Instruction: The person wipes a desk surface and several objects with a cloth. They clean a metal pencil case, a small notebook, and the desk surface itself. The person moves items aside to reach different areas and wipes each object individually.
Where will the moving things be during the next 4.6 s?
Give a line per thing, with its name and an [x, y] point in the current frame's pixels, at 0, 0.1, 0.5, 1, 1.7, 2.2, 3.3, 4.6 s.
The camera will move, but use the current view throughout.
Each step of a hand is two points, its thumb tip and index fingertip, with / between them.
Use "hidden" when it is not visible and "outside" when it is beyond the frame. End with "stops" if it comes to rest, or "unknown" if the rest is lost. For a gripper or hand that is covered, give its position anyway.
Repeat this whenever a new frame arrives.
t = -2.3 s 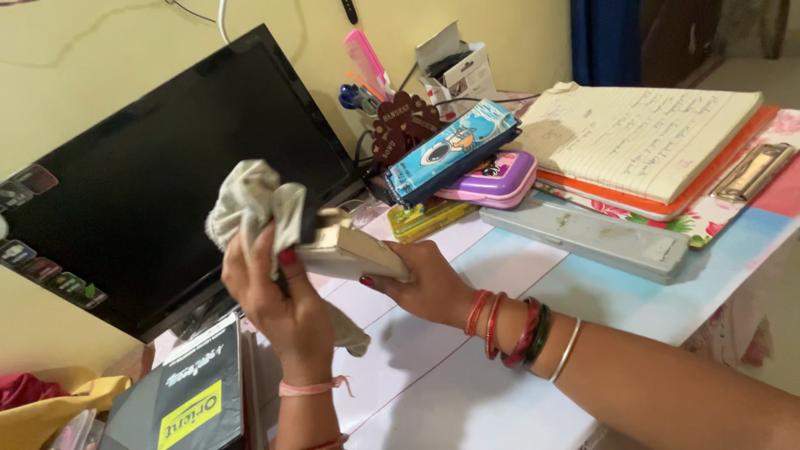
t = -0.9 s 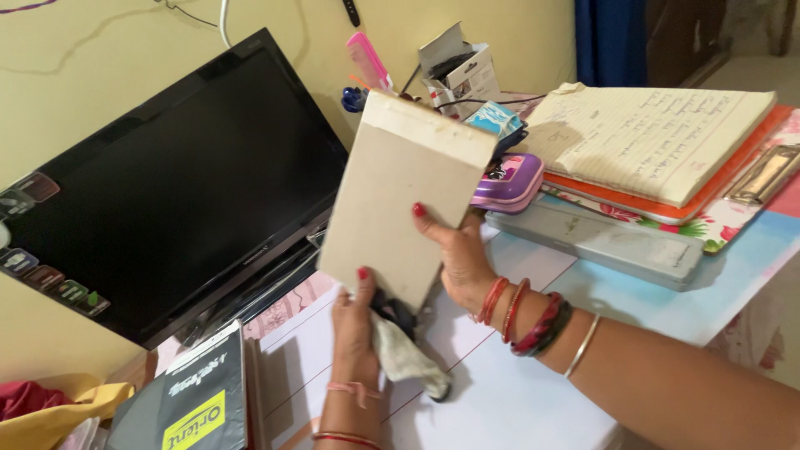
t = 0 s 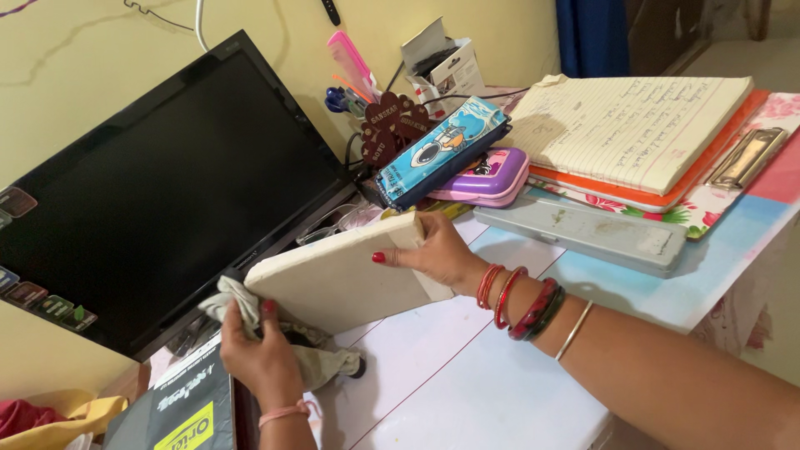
beige-backed receipt notepad: [348, 273] [351, 276] [344, 268] [401, 243] [307, 275] [367, 255] [341, 260] [353, 248]
grey cloth with dark trim: [281, 337] [257, 313] [200, 302] [346, 234] [355, 223] [285, 238] [354, 314] [354, 314]
left hand: [270, 305]/[246, 295] [256, 306]/[232, 295] [177, 336]/[152, 309] [368, 241]/[347, 209] [381, 242]/[375, 201] [320, 256]/[306, 228] [336, 299]/[299, 279] [374, 334]/[341, 293]
right hand: [377, 260]/[377, 235] [379, 263]/[380, 234] [384, 246]/[389, 222] [387, 257]/[385, 226] [388, 249]/[385, 225] [380, 251]/[378, 226] [384, 251]/[383, 233] [390, 250]/[389, 229]

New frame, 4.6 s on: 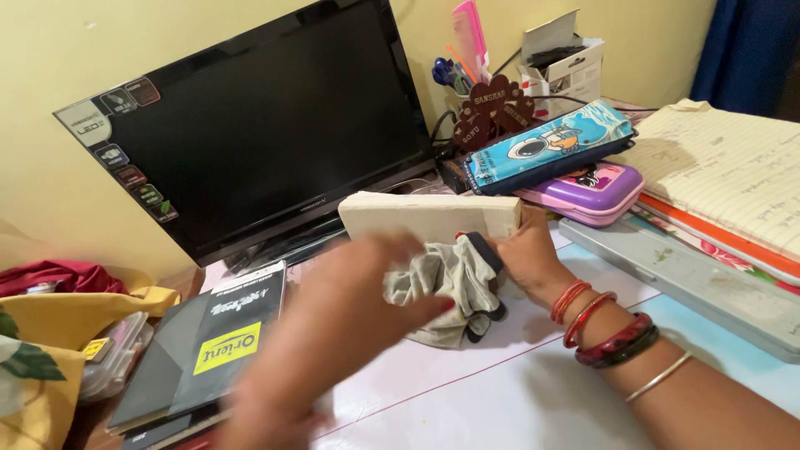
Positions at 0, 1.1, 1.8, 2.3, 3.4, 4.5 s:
beige-backed receipt notepad: [425, 222] [380, 237] [452, 239] [367, 216] [468, 247] [435, 216]
grey cloth with dark trim: [448, 288] [491, 217] [409, 199] [489, 204] [459, 210] [400, 299]
left hand: [438, 317]/[410, 264] [505, 215]/[492, 193] [440, 212]/[404, 179] [480, 213]/[473, 179] [461, 212]/[455, 184] [362, 226]/[380, 226]
right hand: [462, 237]/[468, 214] [472, 229]/[477, 206] [457, 243]/[459, 219] [461, 234]/[463, 208] [459, 237]/[461, 211] [485, 216]/[486, 200]

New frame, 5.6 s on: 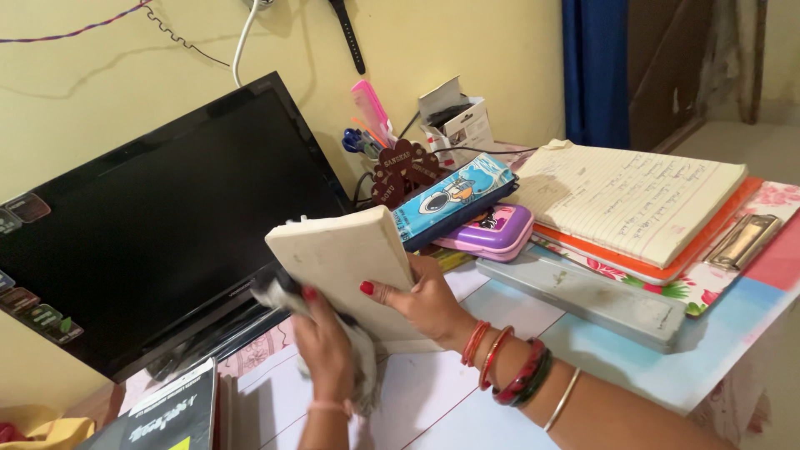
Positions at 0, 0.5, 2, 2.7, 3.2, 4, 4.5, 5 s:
beige-backed receipt notepad: [350, 269] [394, 248] [399, 346] [334, 360] [372, 361] [360, 357] [379, 349] [388, 341]
grey cloth with dark trim: [344, 344] [364, 356] [374, 347] [383, 355] [317, 379] [308, 411] [313, 423] [306, 411]
left hand: [311, 288]/[330, 289] [314, 307]/[341, 300] [378, 318]/[362, 291] [399, 346]/[409, 312] [312, 313]/[311, 296] [283, 375]/[280, 382] [293, 376]/[275, 400] [320, 433]/[300, 372]
right hand: [365, 289]/[360, 270] [416, 236]/[410, 228] [408, 300]/[417, 288] [417, 294]/[422, 295] [412, 294]/[416, 294] [404, 290]/[403, 275] outside/[325, 386] outside/[339, 377]

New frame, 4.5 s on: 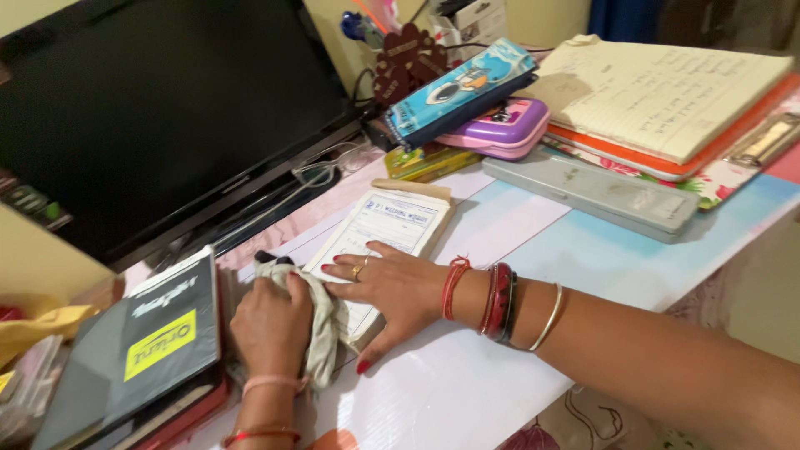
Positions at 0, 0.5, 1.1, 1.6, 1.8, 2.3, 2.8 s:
beige-backed receipt notepad: [381, 250] [391, 244] [390, 240] [381, 294] [379, 291] [370, 264] [405, 241]
grey cloth with dark trim: [312, 319] [306, 306] [275, 241] [352, 246] [344, 263] [305, 317] [405, 256]
left hand: [293, 273]/[275, 296] [319, 326]/[301, 271] [285, 257]/[248, 232] [382, 205]/[368, 184] [364, 222]/[345, 201] [310, 276]/[287, 277] [412, 191]/[373, 171]
right hand: [366, 370]/[325, 282] [374, 366]/[339, 276] [350, 286]/[349, 262] [380, 257]/[392, 211] [381, 257]/[391, 208] [379, 253]/[390, 207] [432, 194]/[435, 179]

